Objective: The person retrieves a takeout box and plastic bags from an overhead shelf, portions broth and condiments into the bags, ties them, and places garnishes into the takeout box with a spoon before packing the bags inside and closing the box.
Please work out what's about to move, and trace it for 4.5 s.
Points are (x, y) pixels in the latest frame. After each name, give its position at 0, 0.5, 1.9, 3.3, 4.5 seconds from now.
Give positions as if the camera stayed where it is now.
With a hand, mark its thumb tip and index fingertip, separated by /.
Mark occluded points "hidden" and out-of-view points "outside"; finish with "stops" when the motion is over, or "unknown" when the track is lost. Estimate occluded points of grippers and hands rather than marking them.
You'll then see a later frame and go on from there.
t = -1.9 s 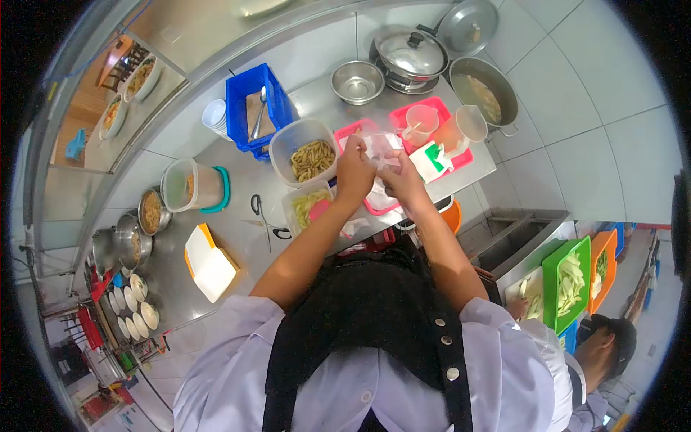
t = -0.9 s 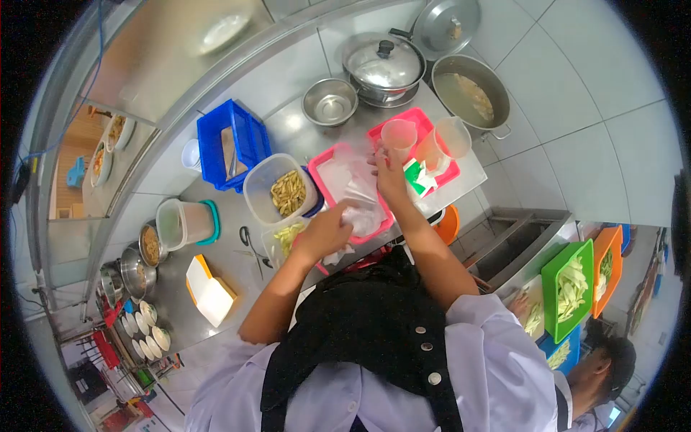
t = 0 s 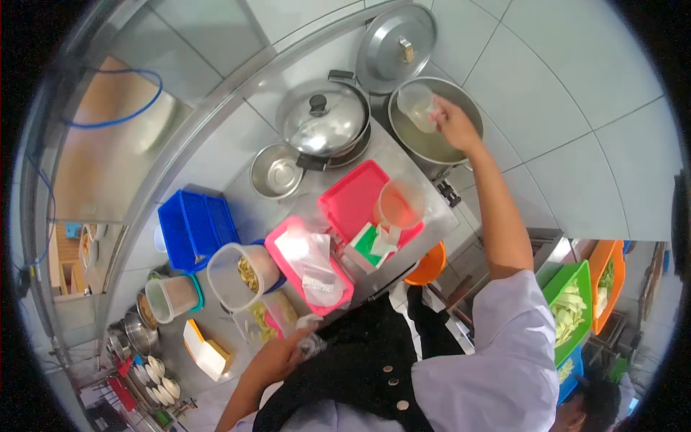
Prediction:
small clear plastic bag: (310, 345) (307, 342) (317, 280) (332, 302) (332, 296)
small clear measuring cup: (418, 107) (427, 133) (335, 292) (337, 325) (338, 325)
left hand: (302, 352)/(311, 325) (297, 347)/(305, 330) (313, 284)/(310, 273) (328, 295)/(328, 291) (329, 288)/(329, 284)
right hand: (437, 116)/(430, 99) (430, 135)/(429, 136) (359, 309)/(362, 289) (349, 334)/(352, 318) (351, 332)/(353, 316)

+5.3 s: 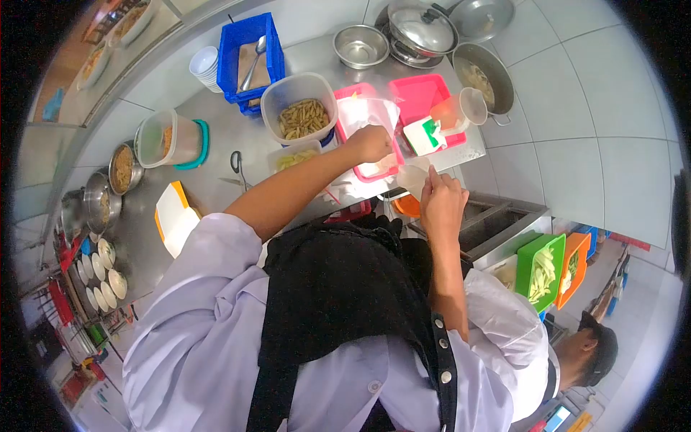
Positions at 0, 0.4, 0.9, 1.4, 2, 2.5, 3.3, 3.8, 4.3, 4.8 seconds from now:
small clear plastic bag: (387, 163) (386, 163) (385, 162) (380, 152) (374, 146) (375, 157) stops
small clear measuring cup: (412, 178) (412, 177) (412, 172) (433, 124) (424, 88) stops
left hand: (387, 150)/(383, 150) (388, 150)/(382, 150) (388, 149)/(383, 150) (379, 141)/(376, 143) (373, 134)/(372, 136) (372, 143)/(368, 143) (376, 143)/(369, 143) (372, 144)/(374, 142) (371, 146)/(368, 143) (374, 134)/(366, 135)
right hand: (429, 183)/(433, 169) (429, 180)/(432, 167) (428, 177)/(431, 164) (455, 136)/(456, 127) (421, 113)/(425, 104) (383, 154)/(387, 153) (388, 148)/(394, 153) (379, 152)/(376, 151) (386, 148)/(387, 150) (390, 148)/(393, 152)

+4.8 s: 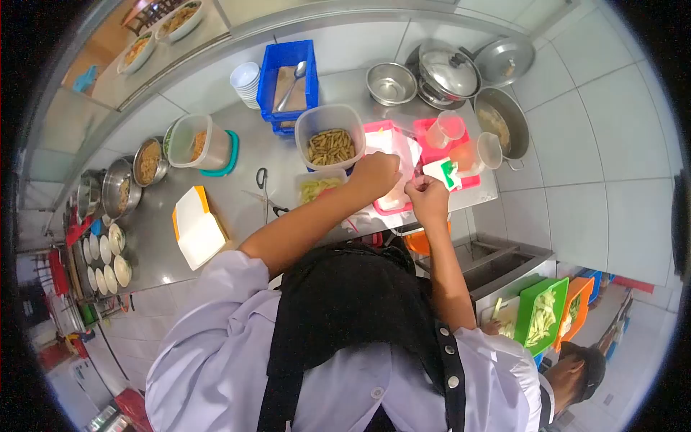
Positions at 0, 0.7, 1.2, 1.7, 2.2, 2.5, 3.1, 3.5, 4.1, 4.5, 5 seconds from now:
small clear plastic bag: (397, 192) (405, 192) (400, 196) (405, 193) (403, 189) (416, 181) (320, 182) (249, 198) (234, 324) (228, 340) (151, 312)
left hand: (397, 170)/(389, 170) (399, 175)/(394, 173) (398, 170)/(394, 169) (396, 169)/(395, 168) (402, 174)/(397, 166) (420, 183)/(418, 163) (339, 207)/(349, 180) (259, 217)/(252, 195) (228, 310)/(225, 302) (218, 330)/(215, 328) (151, 309)/(151, 306)
right hand: (410, 185)/(412, 188) (417, 181)/(419, 184) (415, 186)/(419, 192) (418, 187)/(422, 186) (405, 182)/(410, 176) (420, 171)/(423, 166) (315, 180)/(322, 169) (251, 179)/(281, 178) (215, 309)/(221, 297) (226, 337)/(241, 322) (148, 315)/(159, 307)

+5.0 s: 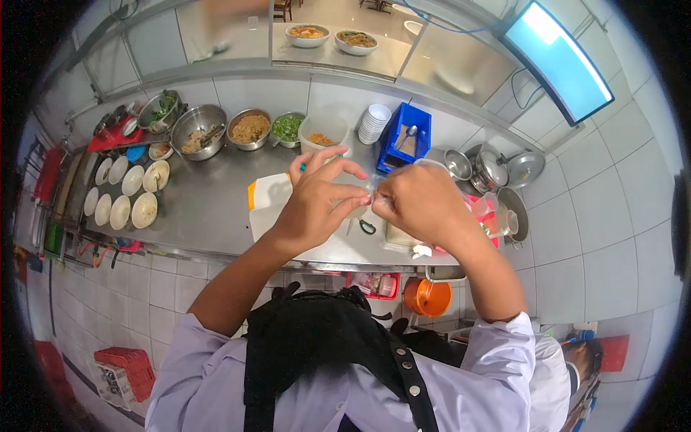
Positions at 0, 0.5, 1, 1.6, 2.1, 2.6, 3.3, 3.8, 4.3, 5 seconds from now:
small clear plastic bag: (362, 205) (294, 178) (339, 169) (455, 179) (295, 190) (348, 208) (253, 216) (208, 230) (210, 223) (216, 220)
left hand: (358, 204)/(362, 200) (295, 171)/(298, 169) (346, 162)/(346, 157) (449, 148)/(446, 146) (307, 175)/(303, 176) (352, 198)/(346, 194) (247, 217)/(245, 213) (205, 227)/(204, 226) (213, 223)/(210, 221) (215, 218)/(213, 214)
right hand: (378, 200)/(392, 199) (321, 180)/(331, 176) (389, 160)/(385, 153) (412, 119)/(405, 111) (298, 184)/(297, 182) (356, 203)/(355, 197) (257, 209)/(254, 209) (215, 220)/(217, 222) (216, 216)/(215, 214) (221, 214)/(225, 215)

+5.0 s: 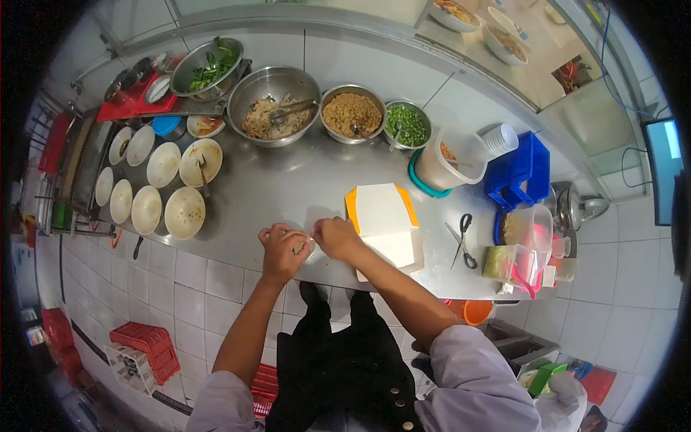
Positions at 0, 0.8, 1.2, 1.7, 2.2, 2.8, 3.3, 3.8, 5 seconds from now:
small clear plastic bag: (307, 246) (300, 249) (293, 243) (289, 243) (289, 240) (283, 238) (288, 240) (285, 238) (291, 243)
left hand: (306, 245)/(305, 241) (300, 247)/(298, 242) (291, 241)/(287, 237) (287, 241)/(284, 236) (286, 238)/(282, 234) (285, 237)/(281, 233) (281, 239)/(279, 235) (285, 237)/(281, 233) (288, 240)/(285, 235)
right hand: (313, 236)/(316, 236) (309, 240)/(308, 239) (296, 239)/(297, 235) (293, 238)/(294, 233) stops

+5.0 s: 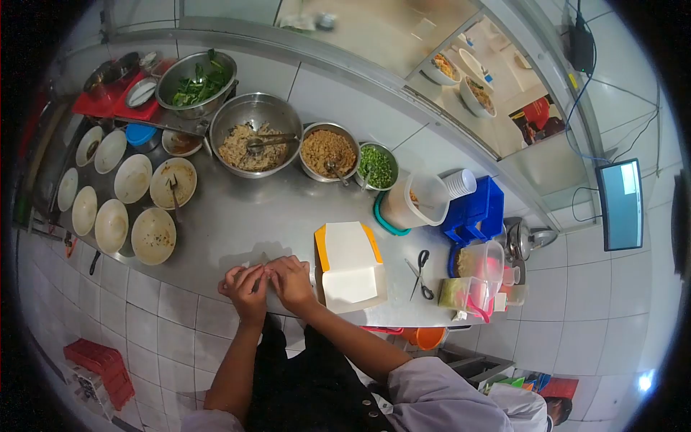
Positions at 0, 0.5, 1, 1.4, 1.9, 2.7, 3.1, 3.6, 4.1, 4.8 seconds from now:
small clear plastic bag: (266, 276) (269, 279) (266, 276) (282, 290) (359, 322) (439, 281) (431, 281) stops
clear plastic liner sheet: hidden hidden hidden hidden hidden (489, 286) (489, 286) (500, 265) (487, 316) (387, 321)
left hand: (264, 275)/(261, 269) (271, 275)/(265, 274) (267, 275)/(268, 272) (280, 293)/(284, 290) (368, 322)/(372, 320) (326, 354)/(322, 349) (319, 377)/(311, 373) (338, 375)/(329, 368) (491, 318)/(490, 282) (380, 310)/(380, 311)
right hand: (271, 274)/(269, 269) (272, 277)/(272, 273) (272, 282)/(275, 280) (292, 299)/(295, 294) (381, 332)/(383, 334) (454, 283)/(450, 288) (495, 287)/(488, 290) (508, 260)/(509, 261) (497, 320)/(502, 303) (417, 320)/(429, 317)

